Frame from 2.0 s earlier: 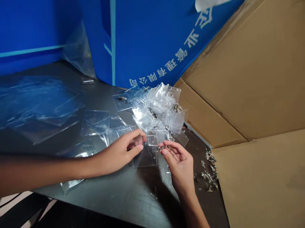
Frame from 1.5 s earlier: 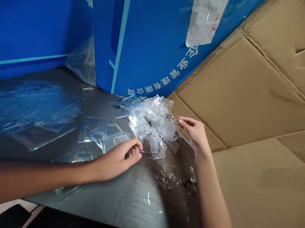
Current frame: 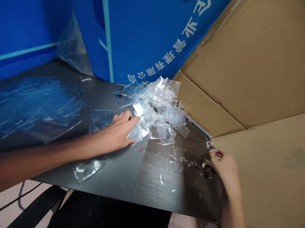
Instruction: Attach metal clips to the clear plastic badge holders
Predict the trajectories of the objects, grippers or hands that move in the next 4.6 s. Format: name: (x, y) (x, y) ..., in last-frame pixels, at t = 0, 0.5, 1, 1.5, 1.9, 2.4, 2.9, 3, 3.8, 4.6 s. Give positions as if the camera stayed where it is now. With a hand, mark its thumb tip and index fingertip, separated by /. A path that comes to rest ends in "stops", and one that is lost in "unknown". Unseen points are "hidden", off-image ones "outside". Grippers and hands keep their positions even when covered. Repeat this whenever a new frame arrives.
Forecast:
clear plastic badge holder: (137, 131) (142, 129) (140, 153) (144, 140) (142, 142) (143, 141) (143, 140) (143, 140) (141, 136) (146, 139)
small metal clip: (215, 154) (174, 131) (153, 152) (158, 146) (157, 149) (154, 146) (153, 148) (153, 148) (156, 148) (160, 140)
left hand: (134, 138)/(138, 126) (142, 125)/(143, 127) (153, 150)/(157, 148) (146, 138)/(147, 127) (150, 143)/(150, 129) (149, 144)/(155, 122) (150, 146)/(154, 128) (149, 146)/(154, 128) (151, 143)/(150, 123) (146, 135)/(145, 130)
right hand: (211, 153)/(209, 154) (174, 127)/(174, 130) (149, 151)/(148, 152) (153, 145)/(146, 138) (157, 143)/(152, 134) (152, 146)/(150, 145) (151, 149)/(151, 144) (149, 150)/(150, 148) (150, 151)/(148, 148) (158, 142)/(156, 138)

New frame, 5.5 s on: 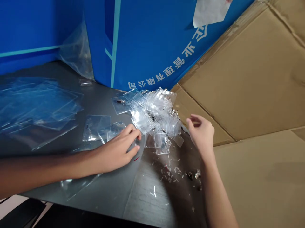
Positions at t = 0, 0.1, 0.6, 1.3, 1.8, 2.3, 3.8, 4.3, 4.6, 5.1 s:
clear plastic badge holder: (117, 132) (120, 131) (126, 142) (131, 144) (137, 146) (137, 142) (138, 149) stops
small metal clip: hidden hidden hidden (200, 170) (159, 148) (152, 151) (155, 161) (155, 161) (156, 156) (154, 158)
left hand: (138, 146)/(138, 144) (136, 150)/(136, 144) (121, 150)/(129, 139) (130, 143)/(140, 139) (145, 143)/(157, 145) (144, 145)/(143, 132) (146, 154)/(147, 139) (147, 155)/(147, 138) (146, 155)/(147, 138) (147, 157)/(145, 135)
right hand: (187, 120)/(188, 116) (189, 135)/(189, 132) (192, 171)/(192, 167) (200, 168)/(199, 167) (162, 144)/(155, 145) (146, 155)/(151, 151) (144, 159)/(145, 159) (146, 160)/(146, 156) (145, 161)/(149, 154) (143, 165)/(149, 154)

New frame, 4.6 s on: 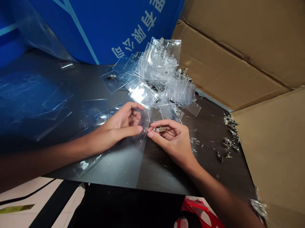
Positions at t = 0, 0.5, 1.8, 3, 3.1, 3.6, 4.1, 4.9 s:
clear plastic badge holder: (139, 125) (137, 126) (137, 125) (159, 113) (169, 97) (180, 89) stops
small metal clip: (158, 129) (155, 132) (155, 131) (173, 106) (184, 90) hidden hidden hidden
clear plastic badge holder: hidden hidden hidden (112, 112) (112, 112) (112, 112) (127, 120) (119, 122)
left hand: (145, 129)/(145, 111) (147, 131)/(141, 109) (150, 132)/(141, 114) (144, 119)/(140, 118) (141, 116)/(138, 118) (136, 121)/(136, 121) (126, 128)/(129, 118) (137, 104)/(142, 118)
right hand: (145, 136)/(149, 128) (143, 140)/(147, 128) (145, 137)/(151, 131) (172, 104)/(174, 101) (180, 86)/(182, 84) (200, 83)/(201, 82) (216, 144)/(216, 142) (175, 121)/(176, 115)

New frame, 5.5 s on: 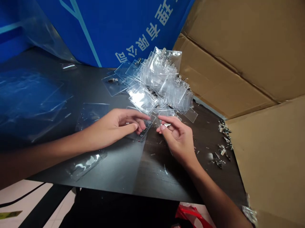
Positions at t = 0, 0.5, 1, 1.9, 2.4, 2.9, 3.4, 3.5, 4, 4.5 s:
clear plastic badge holder: (137, 124) (138, 128) (134, 126) (139, 133) (140, 134) (141, 134) (139, 132) (139, 132) (139, 134) (141, 135)
small metal clip: (165, 126) (159, 132) (153, 131) (159, 138) (159, 140) (156, 138) (154, 137) (154, 137) (156, 137) (159, 128)
left hand: (140, 127)/(149, 121) (143, 135)/(140, 111) (138, 124)/(142, 100) (145, 135)/(149, 118) (147, 138)/(150, 121) (148, 139)/(150, 119) (147, 136)/(145, 116) (147, 136)/(144, 116) (150, 139)/(144, 115) (151, 135)/(144, 123)
right hand: (161, 126)/(157, 120) (155, 131)/(154, 117) (151, 133)/(151, 132) (147, 138)/(151, 136) (144, 144)/(150, 137) (147, 146)/(151, 132) (148, 146)/(154, 136) (148, 146)/(153, 137) (145, 144)/(155, 136) (156, 131)/(159, 127)

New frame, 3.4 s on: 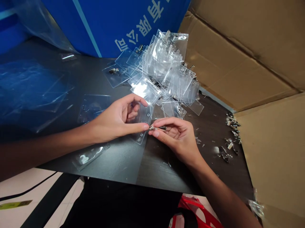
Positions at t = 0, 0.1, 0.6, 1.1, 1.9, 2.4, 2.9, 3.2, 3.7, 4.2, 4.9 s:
clear plastic badge holder: (141, 124) (141, 123) (141, 125) (143, 127) (182, 86) stops
small metal clip: (157, 128) (157, 128) (159, 128) (161, 119) hidden hidden hidden hidden hidden hidden hidden
clear plastic badge holder: hidden hidden hidden (116, 110) (116, 110) (117, 114) (118, 118) (114, 121) (121, 116) (126, 131) (141, 123)
small metal clip: hidden hidden hidden hidden hidden hidden hidden (224, 141) (233, 123) (155, 131) (158, 128)
left hand: (150, 127)/(147, 107) (149, 127)/(146, 107) (153, 129)/(146, 105) (153, 126)/(146, 114) (140, 125)/(141, 121) (135, 129)/(139, 118) (116, 128)/(127, 111) (118, 114)/(127, 109) (138, 98)/(128, 105) (142, 113)/(134, 117) (144, 114)/(141, 94)
right hand: (150, 136)/(156, 126) (150, 137)/(155, 127) (147, 135)/(158, 127) (158, 122)/(162, 118) (208, 65)/(209, 64) (220, 141)/(222, 137) (222, 141)/(223, 139) (227, 139)/(225, 142) (229, 124)/(229, 121) (141, 134)/(145, 133) (145, 131)/(150, 127)

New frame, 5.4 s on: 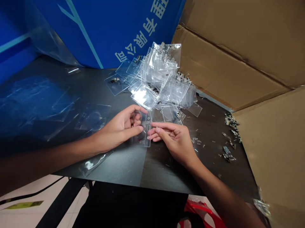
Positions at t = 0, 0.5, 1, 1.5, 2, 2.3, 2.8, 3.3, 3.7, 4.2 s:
small metal clip: (155, 130) (156, 131) (154, 133) (154, 134) (153, 134) (153, 134) (163, 133) (164, 133) (161, 134) (155, 133)
left hand: (149, 130)/(147, 114) (145, 130)/(144, 116) (142, 133)/(141, 120) (149, 134)/(141, 123) (149, 136)/(138, 125) (141, 138)/(142, 124) (144, 133)/(149, 113) (149, 135)/(150, 116) (148, 134)/(150, 119) (147, 133)/(151, 115)
right hand: (152, 129)/(147, 126) (152, 129)/(147, 129) (148, 135)/(149, 133) (149, 135)/(150, 133) (148, 138)/(150, 135) (146, 138)/(148, 135) (149, 138)/(150, 135) (152, 135)/(150, 132) (150, 137)/(149, 133) (151, 136)/(150, 128)

